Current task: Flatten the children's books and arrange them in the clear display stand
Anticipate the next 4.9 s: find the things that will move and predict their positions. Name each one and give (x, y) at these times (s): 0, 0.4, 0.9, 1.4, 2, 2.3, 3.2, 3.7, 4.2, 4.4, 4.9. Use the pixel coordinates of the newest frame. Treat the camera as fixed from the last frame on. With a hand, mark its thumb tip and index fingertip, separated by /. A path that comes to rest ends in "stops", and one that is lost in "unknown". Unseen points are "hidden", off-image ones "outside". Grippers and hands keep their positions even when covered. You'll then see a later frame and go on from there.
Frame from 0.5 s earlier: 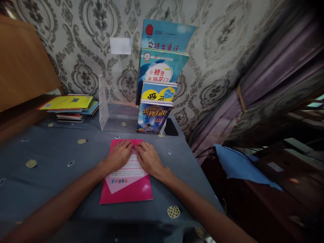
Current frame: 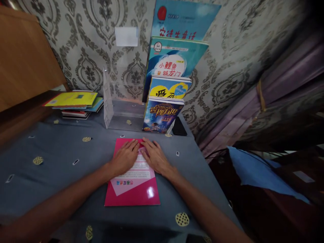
pink children's picture book: (133, 169) (133, 169) (127, 164) (128, 154) stops
left hand: (136, 152)/(141, 145) (131, 150)/(132, 141) (129, 144)/(133, 137) (128, 137)/(130, 133) (139, 138)/(144, 135) (141, 138)/(145, 136) (130, 137)/(133, 133) (127, 136)/(130, 135) (142, 142)/(146, 138) (141, 147)/(147, 144) (139, 154)/(148, 153)
right hand: (143, 151)/(139, 143) (144, 151)/(141, 142) (147, 147)/(142, 141) (145, 139)/(141, 134) (150, 139)/(143, 132) (152, 138)/(146, 130) (148, 141)/(142, 133) (149, 141)/(143, 133) (149, 141)/(142, 133) (148, 141)/(142, 133) (145, 141)/(143, 133)

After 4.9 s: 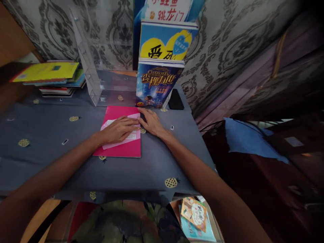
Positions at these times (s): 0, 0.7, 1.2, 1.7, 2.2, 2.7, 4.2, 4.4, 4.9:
left hand: (132, 130)/(141, 128) (133, 131)/(141, 129) (133, 131)/(141, 129) (132, 131)/(141, 129) (132, 131)/(141, 129) (133, 133)/(144, 131) (135, 141)/(142, 135) (135, 143)/(142, 139) (135, 145)/(142, 140)
right hand: (138, 117)/(136, 109) (137, 117)/(135, 109) (140, 120)/(135, 113) (142, 126)/(135, 117) (145, 130)/(135, 121) (145, 130)/(135, 122) (147, 133)/(135, 126) (148, 136)/(136, 129) (148, 138)/(135, 132)

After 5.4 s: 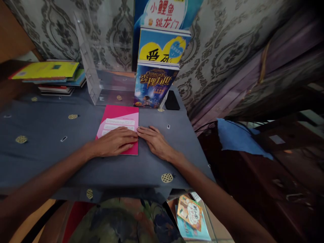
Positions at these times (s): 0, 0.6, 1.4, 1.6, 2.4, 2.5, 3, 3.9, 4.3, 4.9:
left hand: (133, 145)/(139, 142) (132, 150)/(139, 144) (130, 155)/(138, 150) (127, 158)/(137, 155) (121, 165)/(129, 156) (114, 165)/(122, 155) (96, 163)/(102, 153) (94, 164)/(101, 153) (94, 164)/(101, 152) (96, 158)/(101, 158)
right hand: (145, 139)/(133, 133) (146, 143)/(133, 138) (147, 151)/(132, 144) (148, 157)/(132, 151) (148, 162)/(131, 155) (147, 163)/(131, 156) (147, 162)/(130, 157) (114, 169)/(98, 161) (103, 166)/(91, 152) (97, 155)/(87, 149)

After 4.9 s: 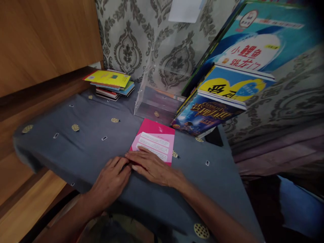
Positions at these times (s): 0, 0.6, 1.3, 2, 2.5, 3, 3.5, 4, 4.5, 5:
pink children's picture book: (153, 146) (151, 151) (152, 155) (151, 157) (151, 160) (151, 160) (151, 160) (151, 161) (150, 160) (148, 158)
left hand: (128, 170)/(131, 170) (125, 174)/(130, 174) (126, 173)/(133, 168) (129, 169)/(136, 166) (131, 167)/(137, 163) (136, 164)/(138, 161) (137, 157)/(140, 154) (138, 155)/(139, 153) (140, 141)/(143, 141) (142, 135)/(148, 130)
right hand: (131, 167)/(123, 157) (126, 181)/(119, 163) (125, 180)/(123, 157) (131, 170)/(126, 149) (132, 170)/(126, 152) (135, 164)/(131, 145) (137, 157)/(133, 141) (140, 145)/(135, 136) (144, 137)/(138, 129) (153, 138)/(147, 129)

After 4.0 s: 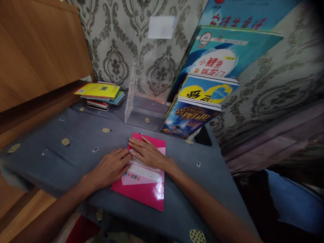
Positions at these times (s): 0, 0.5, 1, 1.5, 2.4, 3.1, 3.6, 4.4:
pink children's picture book: (143, 168) (142, 167) (141, 165) (140, 165) (140, 161) stops
left hand: (130, 163)/(131, 161) (131, 150)/(135, 148) (134, 143)/(139, 138) (139, 141)/(139, 139) (156, 145)/(159, 142) (153, 141)/(156, 138) (158, 145)/(162, 142) (143, 159)/(151, 154)
right hand: (131, 154)/(126, 145) (136, 144)/(129, 137) (144, 145)/(138, 136) (164, 154)/(159, 144) (160, 153)/(156, 142) (161, 187)/(154, 168) (161, 200)/(151, 183) (161, 200)/(151, 183)

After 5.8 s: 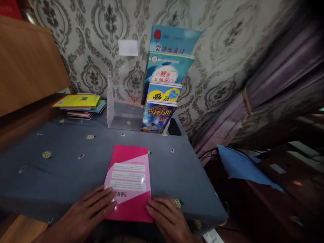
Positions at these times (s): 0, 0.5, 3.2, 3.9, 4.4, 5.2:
pink children's picture book: (129, 178) (134, 162) (128, 58) (127, 57) (128, 59) (129, 62)
left hand: (96, 209)/(118, 204) (111, 169)/(119, 154) (118, 66)/(117, 57) (114, 66)/(118, 55) (114, 64)/(114, 60) (115, 57)/(118, 61)
right hand: (156, 216)/(145, 206) (159, 178)/(153, 165) (142, 30)/(140, 24) (139, 38)/(135, 32) (132, 91)/(124, 86) (135, 140)/(129, 135)

